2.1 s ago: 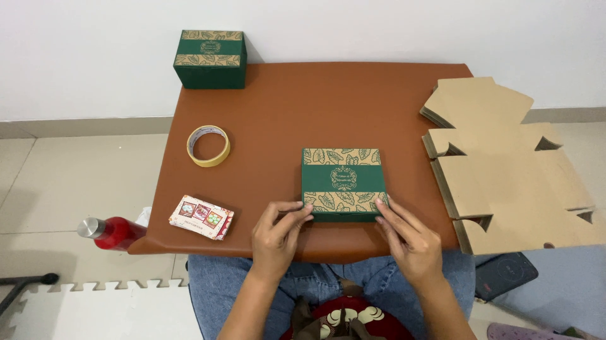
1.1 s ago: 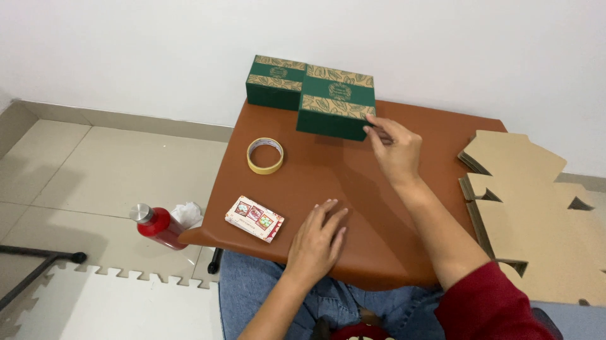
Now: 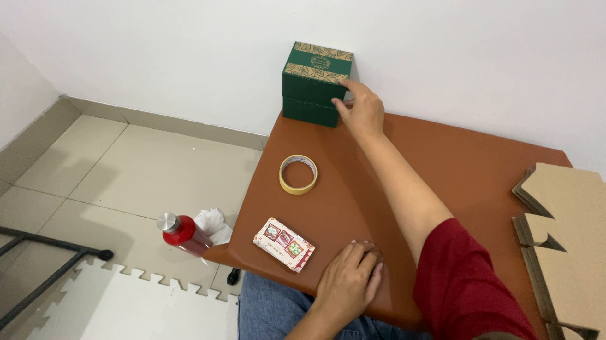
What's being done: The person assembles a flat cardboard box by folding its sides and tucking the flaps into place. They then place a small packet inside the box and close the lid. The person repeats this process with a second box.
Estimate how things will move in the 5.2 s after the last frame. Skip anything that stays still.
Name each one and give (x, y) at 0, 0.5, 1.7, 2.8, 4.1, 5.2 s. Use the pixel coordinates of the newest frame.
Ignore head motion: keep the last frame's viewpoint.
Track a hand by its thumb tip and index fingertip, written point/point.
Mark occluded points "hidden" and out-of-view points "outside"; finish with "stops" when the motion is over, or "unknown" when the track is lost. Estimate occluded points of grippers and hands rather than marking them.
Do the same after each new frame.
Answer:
flat die-cut cardboard box blank, green on one side: (574, 236) (574, 236) (574, 236) outside (435, 236) (434, 239)
left hand: (380, 263)/(378, 260) (379, 263)/(376, 258) outside outside (380, 286)/(402, 269) (411, 306)/(402, 259)
right hand: (336, 101)/(340, 83) (337, 111)/(341, 79) outside outside (471, 296)/(468, 278) (460, 303)/(468, 270)

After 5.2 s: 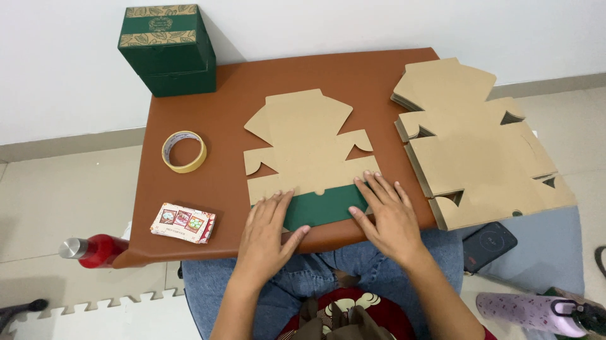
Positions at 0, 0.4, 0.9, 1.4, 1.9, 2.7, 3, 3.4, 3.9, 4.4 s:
flat die-cut cardboard box blank, green on one side: (309, 162) (320, 185) (323, 173) (321, 172) (325, 173) (312, 191) (309, 191) (310, 192) (309, 193) (333, 186)
left hand: (307, 227)/(292, 191) (261, 255)/(285, 235) (270, 191)/(257, 179) (272, 190)/(256, 175) (270, 190)/(261, 172) (315, 198)/(299, 167) (315, 196)/(301, 170) (314, 196)/(302, 169) (314, 197)/(302, 171) (312, 208)/(305, 200)
right hand: (352, 209)/(356, 178) (392, 240)/(373, 216) (381, 181)/(404, 156) (337, 223)/(334, 203) (309, 213)/(296, 201) (348, 222)/(377, 181) (342, 219)/(354, 185) (327, 164)/(332, 147) (360, 220)/(360, 200) (392, 179)/(398, 173)

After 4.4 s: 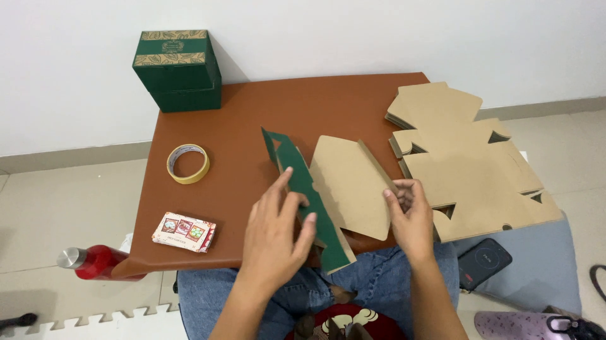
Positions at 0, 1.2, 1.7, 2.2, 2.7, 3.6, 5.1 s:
flat die-cut cardboard box blank, green on one side: (331, 196) (313, 212) (311, 193) (304, 151) (304, 167) (304, 173) (298, 176)
left hand: (312, 215)/(305, 208) (287, 233)/(279, 208) (305, 241)/(286, 212) (295, 211)/(289, 182) (271, 233)/(290, 228) (313, 230)/(324, 206) (340, 226)/(326, 198)
right hand: (387, 191)/(392, 186) (307, 186)/(317, 153) (368, 179)/(377, 179) (346, 138)/(348, 119) (381, 218)/(371, 212) (348, 238)/(342, 214) (351, 196)/(335, 179)

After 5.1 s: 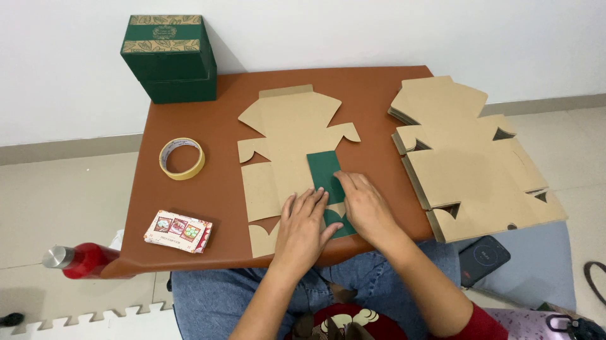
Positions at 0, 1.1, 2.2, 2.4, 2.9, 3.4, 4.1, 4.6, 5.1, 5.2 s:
left hand: (342, 225)/(327, 195) (343, 224)/(328, 195) (341, 224)/(327, 194) (340, 223)/(327, 194) (339, 226)/(326, 200) (275, 259)/(244, 241) (324, 252)/(310, 218) (298, 232)/(273, 220) (293, 226)/(285, 200) (291, 209)/(285, 186)
right hand: (353, 193)/(336, 176) (332, 150)/(320, 140) (300, 106)/(307, 95) (300, 120)/(311, 106) (336, 217)/(331, 187) (339, 236)/(337, 202) stops

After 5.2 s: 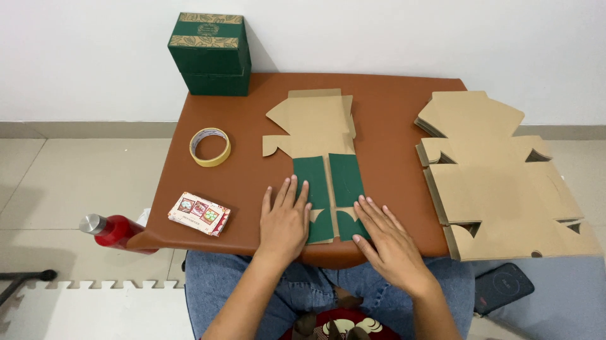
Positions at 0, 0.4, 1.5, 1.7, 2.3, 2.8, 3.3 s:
left hand: (310, 205)/(306, 182) (318, 177)/(307, 152) (314, 146)/(308, 126) (322, 134)/(303, 112) (314, 115)/(304, 100) (274, 136)/(261, 134) (325, 197)/(326, 205)
right hand: (354, 238)/(354, 203) (354, 237)/(354, 203) (355, 236)/(355, 202) (354, 235)/(354, 202) (379, 223)/(373, 195) (407, 203)/(405, 198) (369, 258)/(378, 239)

